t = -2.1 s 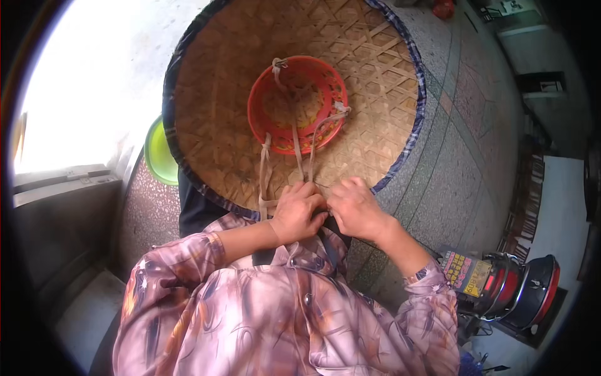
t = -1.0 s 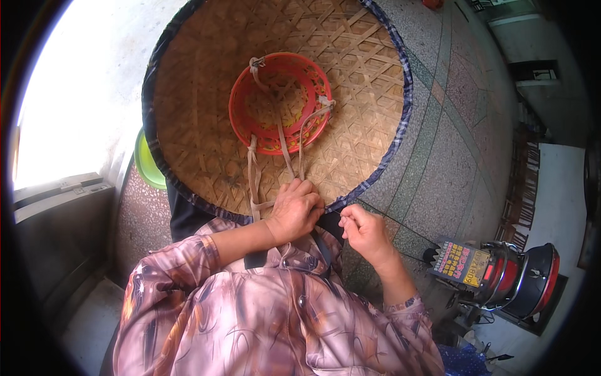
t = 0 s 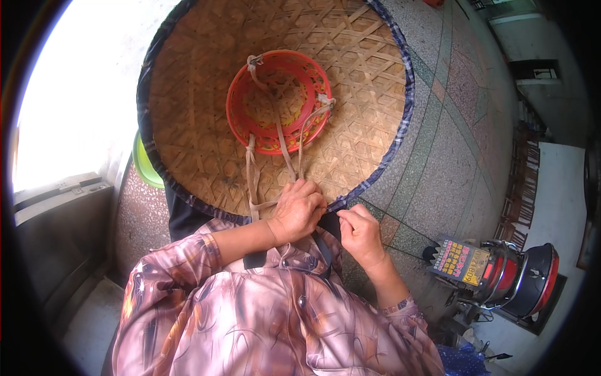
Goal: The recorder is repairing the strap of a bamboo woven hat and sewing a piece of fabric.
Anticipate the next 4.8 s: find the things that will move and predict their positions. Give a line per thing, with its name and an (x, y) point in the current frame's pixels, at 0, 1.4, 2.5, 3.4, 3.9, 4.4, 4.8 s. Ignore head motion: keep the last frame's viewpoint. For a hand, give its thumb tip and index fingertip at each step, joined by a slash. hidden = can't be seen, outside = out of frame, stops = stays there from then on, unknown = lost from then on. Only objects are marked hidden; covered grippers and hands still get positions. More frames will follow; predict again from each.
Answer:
sewing needle with thread: (335, 212) (329, 208) (330, 211) (325, 212) (322, 210) hidden hidden
left hand: (321, 211)/(322, 207) (316, 216)/(320, 210) (305, 215)/(318, 209) (302, 213)/(316, 211) (300, 213)/(315, 211) (269, 228)/(282, 209) (252, 225)/(261, 205)
right hand: (346, 218)/(342, 212) (341, 214)/(338, 209) (342, 215)/(340, 212) (333, 215)/(333, 214) (332, 213)/(333, 209) (325, 207)/(325, 205) (328, 206)/(329, 203)

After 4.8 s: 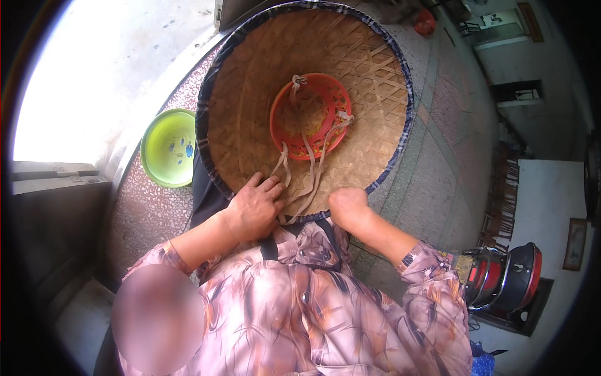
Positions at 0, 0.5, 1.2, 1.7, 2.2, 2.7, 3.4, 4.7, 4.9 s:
sewing needle with thread: hidden hidden hidden hidden hidden (326, 168) (301, 157) (343, 215) (341, 215)
left hand: (275, 221)/(284, 202) (275, 221)/(287, 202) (275, 220)/(283, 203) (273, 222)/(282, 204) (275, 222)/(283, 204) (292, 218)/(300, 201) (332, 213)/(331, 204) (333, 211)/(331, 208) unknown
right hand: (338, 207)/(338, 205) (353, 203)/(353, 202) (354, 215)/(355, 209) (336, 206)/(335, 205) (336, 207)/(337, 204) (330, 166)/(327, 168) (307, 157)/(303, 155) (348, 217)/(348, 214) (347, 217)/(347, 215)

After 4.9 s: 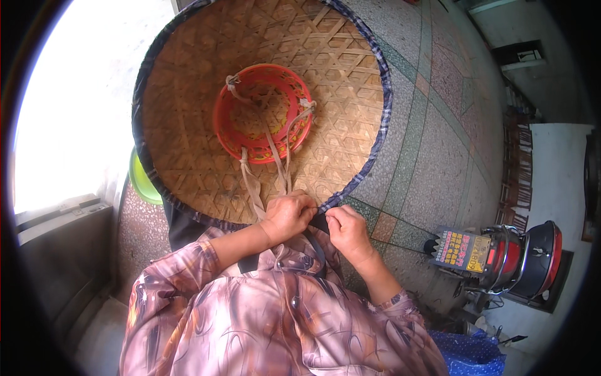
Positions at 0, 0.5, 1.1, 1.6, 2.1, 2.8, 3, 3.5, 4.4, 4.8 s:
sewing needle with thread: (323, 214) (319, 212) (321, 212) (315, 211) (316, 213) (307, 199) (304, 196) (297, 186) (339, 158) (362, 189)
right hand: (331, 217)/(330, 214) (325, 214)/(324, 212) (331, 216)/(331, 214) (322, 216)/(324, 216) (323, 218)/(325, 217) (309, 213)/(310, 210) (312, 210)/(314, 208) (299, 186)/(303, 193) (344, 157)/(340, 150) (365, 188)/(362, 184)

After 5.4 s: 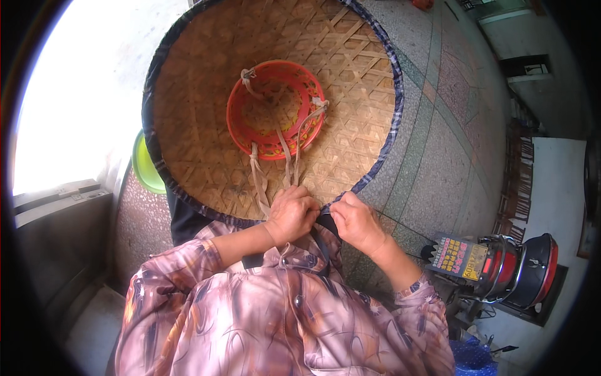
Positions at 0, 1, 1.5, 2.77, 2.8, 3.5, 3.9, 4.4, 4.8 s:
left hand: (315, 214)/(314, 210) (312, 214)/(311, 210) (308, 220)/(311, 215) (297, 219)/(308, 216) (298, 217)/(308, 213) (297, 218)/(309, 214) (296, 222)/(309, 217) stops
right hand: (335, 212)/(335, 209) (331, 217)/(330, 215) (330, 214)/(329, 212) (328, 218)/(331, 219) (329, 219)/(333, 219) (325, 219)/(328, 219) (316, 208)/(319, 205) (315, 215)/(318, 211) (324, 207)/(328, 203)

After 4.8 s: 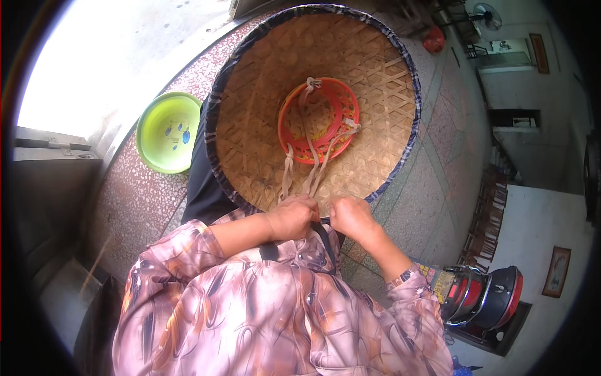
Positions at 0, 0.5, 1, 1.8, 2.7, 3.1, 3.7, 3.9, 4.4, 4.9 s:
sewing needle with thread: hidden hidden hidden (317, 160) (332, 227) (326, 225) stops
left hand: (304, 226)/(317, 222) (308, 218)/(316, 216) (307, 211)/(313, 211) (320, 219)/(322, 214) (318, 219)/(319, 215) (319, 218)/(317, 217) (314, 220)/(315, 217) (314, 222)/(315, 218) (308, 221)/(314, 216) (306, 220)/(312, 219)
right hand: (332, 213)/(335, 210) (324, 217)/(325, 214) (322, 208)/(326, 205) (318, 162)/(315, 159) (339, 228)/(338, 226) (335, 227)/(333, 225) (329, 223)/(328, 221) (331, 222)/(330, 220) (334, 222)/(332, 224) (331, 227)/(330, 225)

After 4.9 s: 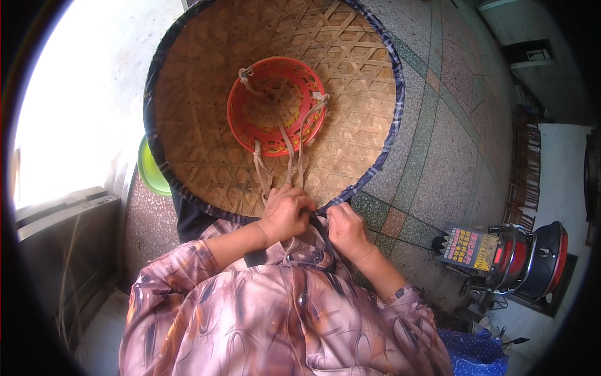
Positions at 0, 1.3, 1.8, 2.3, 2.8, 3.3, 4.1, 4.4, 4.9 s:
sewing needle with thread: (323, 211) hidden hidden (295, 177) (270, 173) (327, 213) (322, 217) (321, 216) (316, 212)
left hand: (304, 213)/(310, 211) (276, 203)/(282, 201) (253, 205)/(256, 204) (258, 208)/(261, 208) (293, 215)/(298, 213) (305, 215)/(310, 210) (302, 219)/(309, 214) stops
right hand: (333, 216)/(331, 215) (316, 210)/(316, 208) (317, 207)/(320, 204) (296, 175)/(299, 180) (273, 173)/(272, 171) (333, 214)/(332, 215) (332, 219)/(330, 219) (331, 217)/(329, 216) (319, 216)/(322, 215)

